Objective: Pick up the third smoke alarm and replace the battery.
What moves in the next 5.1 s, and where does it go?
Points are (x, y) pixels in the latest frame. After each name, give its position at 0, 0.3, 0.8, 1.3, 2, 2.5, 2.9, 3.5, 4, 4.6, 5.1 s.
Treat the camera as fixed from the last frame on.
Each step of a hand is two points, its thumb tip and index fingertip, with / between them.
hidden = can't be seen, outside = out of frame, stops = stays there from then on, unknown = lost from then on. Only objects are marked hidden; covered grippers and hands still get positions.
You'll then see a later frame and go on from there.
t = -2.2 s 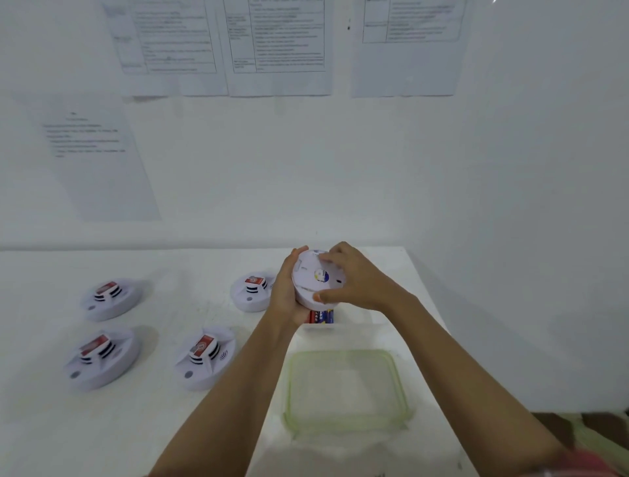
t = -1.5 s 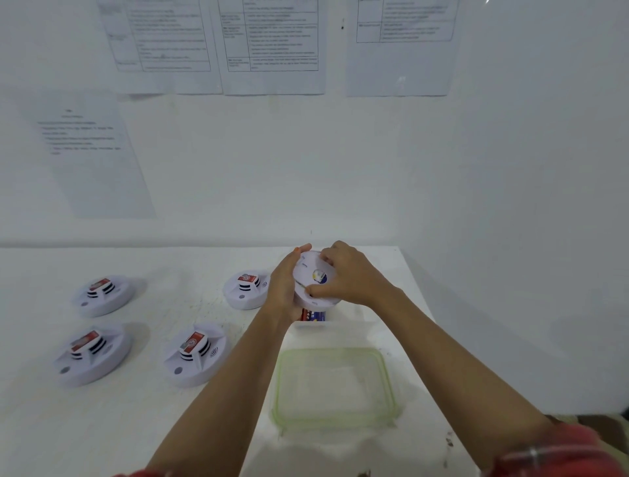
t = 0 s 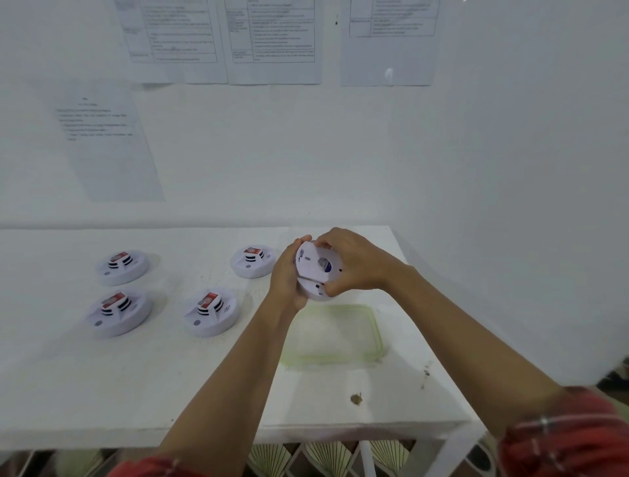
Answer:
white round smoke alarm: (317, 272) (308, 288) (301, 291) (280, 291) (310, 251) (309, 235) (301, 233) (303, 235) (307, 235) (298, 232) (288, 225)
white plastic mounting plate: (323, 264) (314, 279) (321, 281) (333, 332) stops
blue and yellow AA battery: hidden hidden hidden (294, 294) (330, 252) (324, 232) (329, 231) (324, 278) stops
blue and yellow AA battery: hidden hidden hidden (283, 293) (320, 248) (316, 232) (310, 232) (312, 232) (316, 233) (343, 279) (330, 278)
left hand: (308, 239)/(319, 243) (299, 253)/(310, 258) (285, 258)/(295, 258) (265, 271)/(266, 258) (296, 236)/(298, 225) (294, 219)/(297, 214) (286, 218)/(287, 210) (287, 222)/(286, 211) (293, 223)/(293, 212) (281, 219)/(280, 210) (271, 211)/(270, 206)
right hand: (321, 288)/(316, 248) (316, 309)/(310, 268) (326, 314)/(316, 267) (326, 311)/(325, 294) (316, 258)/(318, 239) (315, 236)/(315, 223) (321, 251)/(328, 234) (319, 224)/(318, 222) (312, 231)/(323, 228) (341, 275)/(342, 269) (320, 243)/(317, 234)

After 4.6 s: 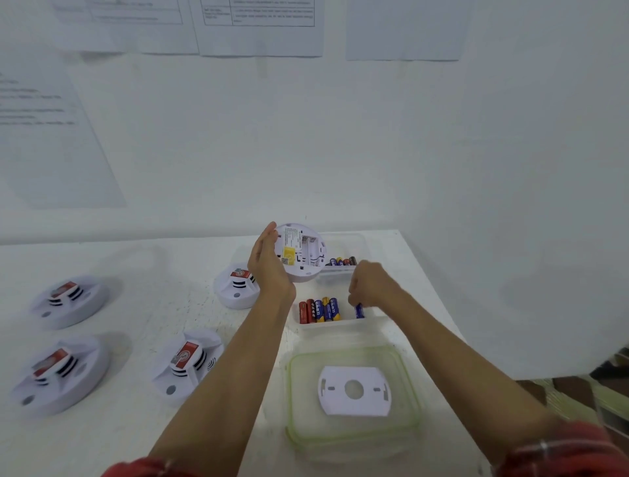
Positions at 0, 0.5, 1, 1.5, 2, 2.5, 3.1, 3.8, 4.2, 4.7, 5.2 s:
white round smoke alarm: (300, 252) (286, 241) (289, 239) (295, 246) (301, 249) (291, 237) (293, 238) (301, 250) (303, 265) (282, 324) (282, 326)
white plastic mounting plate: (354, 390) (354, 390) (354, 390) (354, 390) (354, 390) (354, 390) (354, 390) (354, 390) (354, 390) (347, 387) (301, 326)
blue and yellow AA battery: (360, 310) (343, 309) (343, 309) (343, 309) (343, 309) (343, 309) (343, 309) (343, 309) (343, 309) hidden hidden
black AA battery: hidden (319, 265) (319, 251) (304, 243) (309, 246) (295, 235) (297, 237) (308, 248) (312, 265) (290, 325) hidden
black and red AA battery: hidden hidden hidden hidden hidden (330, 263) (327, 260) (318, 247) (321, 266) (302, 325) hidden
left hand: (278, 235)/(276, 224) (263, 224)/(263, 218) (267, 225)/(267, 216) (273, 227)/(275, 222) (284, 227)/(286, 225) (270, 220)/(270, 213) (273, 222)/(274, 216) (281, 227)/(282, 228) (283, 238)/(287, 240) (254, 291)/(262, 290) (257, 290)/(269, 292)
right hand: (354, 301)/(354, 293) (326, 261)/(321, 247) (315, 264)/(314, 255) (302, 253)/(299, 241) (310, 257)/(306, 242) (333, 265)/(324, 255) (325, 264)/(318, 252) (314, 253)/(310, 227) (326, 272)/(315, 244) (350, 418)/(336, 365) (291, 354)/(288, 300)

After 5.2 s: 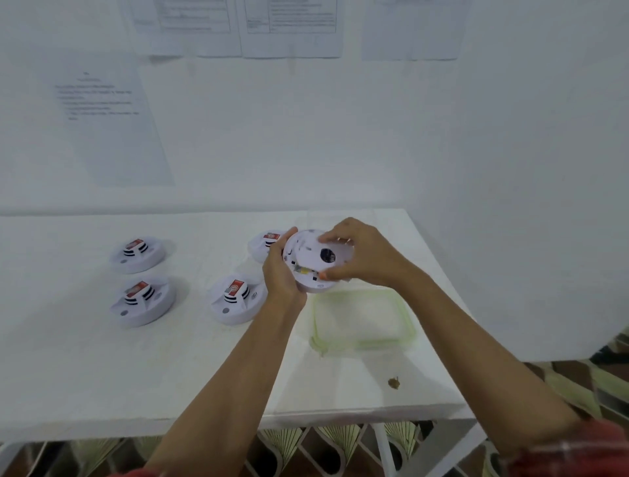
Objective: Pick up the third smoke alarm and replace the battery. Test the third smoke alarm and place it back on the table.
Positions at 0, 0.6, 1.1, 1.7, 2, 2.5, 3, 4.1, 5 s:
white round smoke alarm: (311, 262) (326, 256) (324, 254) (316, 246) (298, 231) (221, 226) (202, 239) (207, 245) (205, 244)
white plastic mounting plate: (326, 256) (330, 252) (329, 249) (320, 243) hidden hidden hidden hidden hidden
left hand: (292, 236)/(302, 234) (311, 228)/(322, 230) (307, 228)/(315, 228) (294, 226)/(300, 221) (292, 212)/(288, 197) (210, 225)/(220, 218) (198, 236)/(208, 228) (200, 241)/(209, 231) (197, 241)/(203, 227)
right hand: (319, 274)/(316, 239) (324, 272)/(317, 240) (325, 265)/(316, 241) (312, 259)/(308, 226) (286, 258)/(287, 205) (227, 232)/(237, 211) (197, 248)/(199, 227) (197, 255)/(222, 230) (220, 244)/(216, 229)

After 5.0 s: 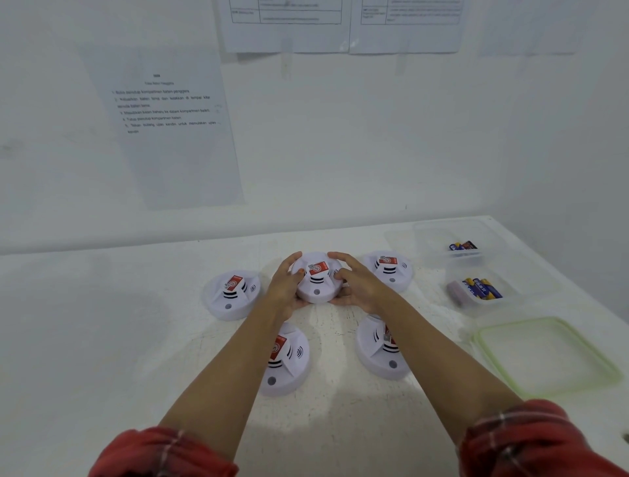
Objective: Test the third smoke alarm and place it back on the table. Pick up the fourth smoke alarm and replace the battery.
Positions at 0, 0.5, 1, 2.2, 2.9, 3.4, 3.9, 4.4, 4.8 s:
left hand: (304, 273)/(303, 255) (303, 274)/(303, 254) (303, 274)/(303, 255) (303, 276)/(303, 256) (303, 275)/(303, 256) (297, 274)/(302, 259) (282, 272)/(290, 256) (271, 356)/(269, 308) (268, 395)/(274, 330)
right hand: (334, 275)/(325, 257) (334, 276)/(324, 258) (334, 276)/(325, 259) (335, 275)/(325, 258) (334, 276)/(324, 259) (333, 277)/(324, 261) (329, 268)/(327, 250) (291, 359)/(295, 305) (284, 394)/(290, 324)

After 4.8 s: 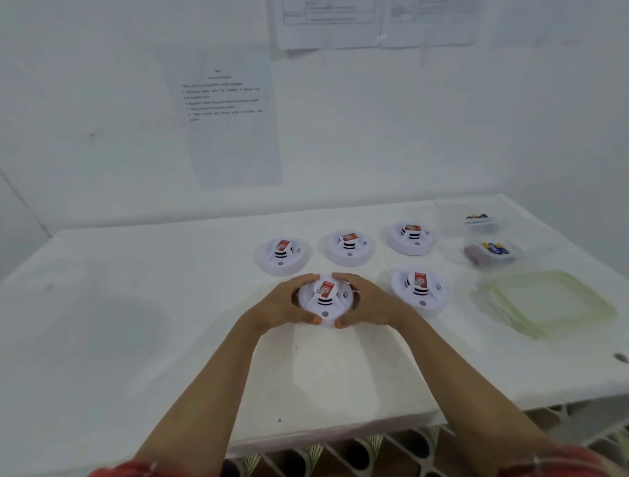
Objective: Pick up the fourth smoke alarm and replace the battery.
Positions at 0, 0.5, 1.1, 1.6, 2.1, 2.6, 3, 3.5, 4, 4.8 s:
white round smoke alarm: (325, 299) (366, 256) (520, 223) (511, 202) (504, 207) (505, 213) (510, 211) (506, 224) (514, 232) (510, 231)
white plastic mounting plate: hidden hidden hidden (517, 197) (509, 203) (517, 207) (524, 202) (566, 202) (551, 293) (552, 300)
blue and yellow AA battery: hidden hidden hidden hidden hidden hidden hidden (543, 227) (565, 233) (560, 226)
blue and yellow AA battery: hidden hidden hidden hidden hidden hidden hidden (530, 223) (540, 233) (536, 227)
left hand: (323, 325)/(322, 280) (362, 280)/(362, 235) (532, 236)/(506, 198) (497, 176)/(505, 170) (486, 181)/(510, 182) (493, 187)/(505, 187) (495, 184)/(525, 188) (506, 197)/(487, 196) (503, 216)/(506, 204) (502, 209)/(504, 204)
right hand: (334, 327)/(333, 277) (377, 283)/(372, 232) (539, 243)/(521, 198) (509, 204)/(500, 166) (514, 217)/(499, 188) (526, 221)/(507, 196) (536, 222)/(514, 187) (589, 224)/(544, 192) (581, 305)/(536, 279) (535, 235)/(515, 220)

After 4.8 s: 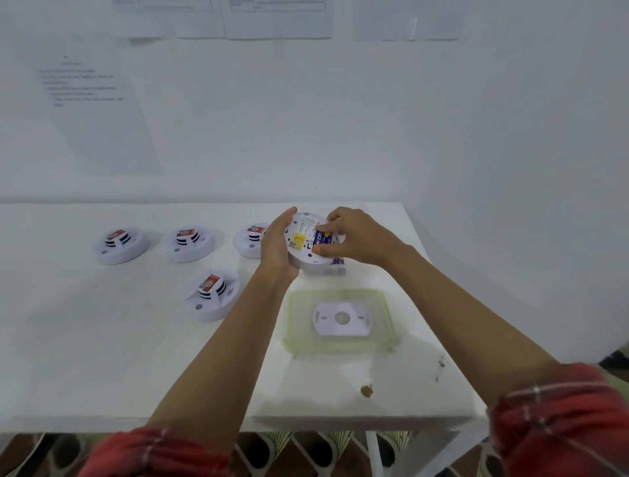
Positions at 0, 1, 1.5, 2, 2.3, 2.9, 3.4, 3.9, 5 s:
white round smoke alarm: (311, 240) (311, 219) (315, 218) (319, 217) (307, 207) (301, 208) (310, 206) (316, 212) (303, 210)
blue and yellow AA battery: (328, 239) (345, 249) (347, 254) stops
blue and yellow AA battery: (319, 238) (324, 219) (326, 213) (329, 208) (362, 258) stops
blue and yellow AA battery: hidden hidden hidden hidden hidden (337, 226) (316, 201) (323, 211) (308, 208)
left hand: (297, 216)/(300, 211) (297, 199)/(300, 194) (300, 201)/(302, 192) (303, 200)/(306, 192) (291, 191)/(293, 183) (284, 191)/(288, 186) (292, 187)/(296, 184) (302, 193)/(306, 190) (287, 191)/(291, 189)
right hand: (315, 247)/(314, 229) (340, 259)/(343, 234) (319, 211)/(325, 207) (326, 204)/(333, 199) (353, 249)/(360, 245) (343, 224)/(333, 224) (315, 209)/(315, 199) (320, 219)/(324, 211) (322, 198)/(325, 184)

